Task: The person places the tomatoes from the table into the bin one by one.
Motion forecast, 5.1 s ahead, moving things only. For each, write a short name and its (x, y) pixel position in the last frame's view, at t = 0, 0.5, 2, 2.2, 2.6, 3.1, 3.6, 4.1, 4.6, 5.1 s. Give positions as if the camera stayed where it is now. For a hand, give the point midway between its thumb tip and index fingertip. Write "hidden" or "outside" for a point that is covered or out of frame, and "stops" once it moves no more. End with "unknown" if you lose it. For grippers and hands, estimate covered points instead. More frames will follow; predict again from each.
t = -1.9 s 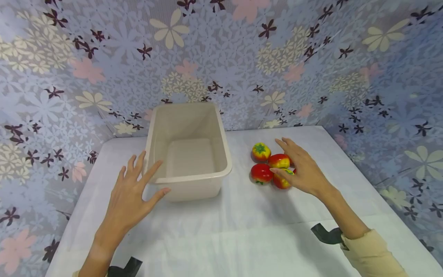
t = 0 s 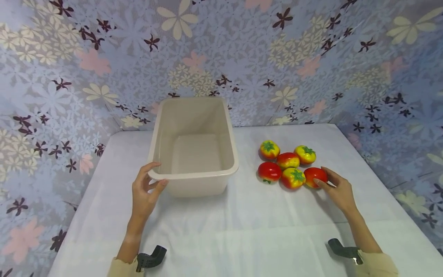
red and yellow tomato: (315, 178) (316, 178) (311, 160) (302, 152) (281, 140) (257, 135) (237, 134) (229, 136) (227, 138) (214, 171)
left hand: (169, 172) (171, 168) (177, 169) stops
right hand: (323, 173) (324, 173) (321, 156) (312, 148) (292, 136) (267, 132) (248, 130) (240, 132) stops

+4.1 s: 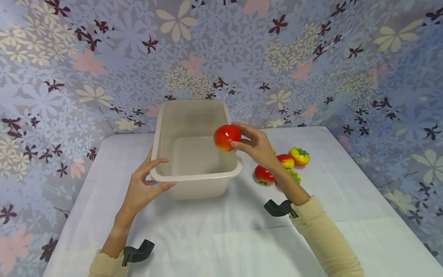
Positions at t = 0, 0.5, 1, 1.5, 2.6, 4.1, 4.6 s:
red and yellow tomato: (227, 138) (225, 140) (213, 172) stops
right hand: (238, 133) (235, 135) (238, 135) (253, 138) (272, 160) (269, 171) (269, 165)

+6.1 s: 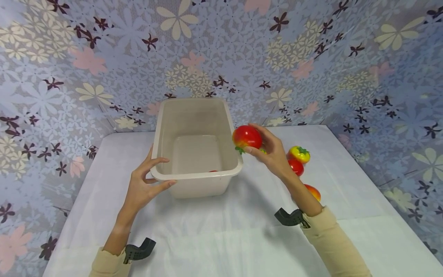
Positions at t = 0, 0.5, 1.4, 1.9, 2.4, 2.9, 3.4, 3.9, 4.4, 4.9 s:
red and yellow tomato: (247, 138) (236, 140) (224, 143) (182, 151) stops
right hand: (254, 136) (242, 138) (230, 141) (229, 144) (230, 146) (241, 147) (272, 157) (317, 173) (320, 185) (316, 191)

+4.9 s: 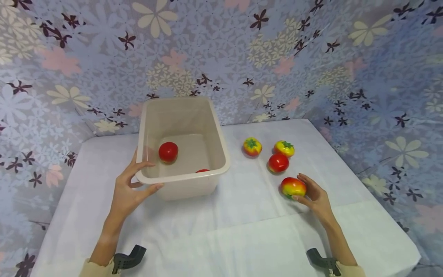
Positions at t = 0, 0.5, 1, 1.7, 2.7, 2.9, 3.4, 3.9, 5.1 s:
red and yellow tomato: (293, 188) (293, 187) (293, 188) (282, 172) (246, 141) (242, 141) (232, 138) (218, 138) (215, 139)
right hand: (301, 184) (298, 185) (297, 185) (288, 169) (253, 140) (249, 138) (240, 136) (227, 136) (223, 137)

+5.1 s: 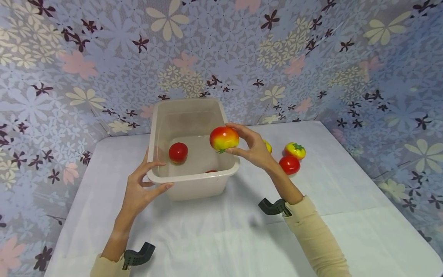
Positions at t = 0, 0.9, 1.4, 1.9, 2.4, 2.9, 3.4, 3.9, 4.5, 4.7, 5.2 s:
red and yellow tomato: (224, 139) (184, 138) stops
right hand: (233, 137) (232, 141) (244, 143) (263, 145) (281, 148) (291, 153) (294, 157) (295, 159) (296, 159) (297, 159) (293, 162)

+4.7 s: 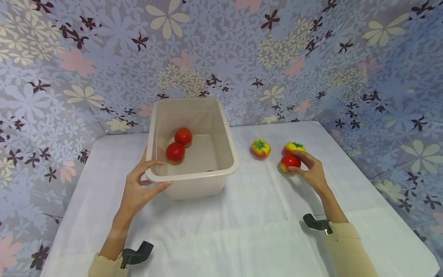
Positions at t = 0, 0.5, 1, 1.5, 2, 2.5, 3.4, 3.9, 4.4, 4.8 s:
red and yellow tomato: (290, 163) (281, 165) (281, 163) (281, 163) (280, 157) (267, 152) (240, 134) (226, 137) (220, 140) (216, 143)
right hand: (296, 159) (291, 162) (287, 163) (288, 163) (287, 157) (276, 151) (250, 135) (237, 136) (231, 139) (230, 141)

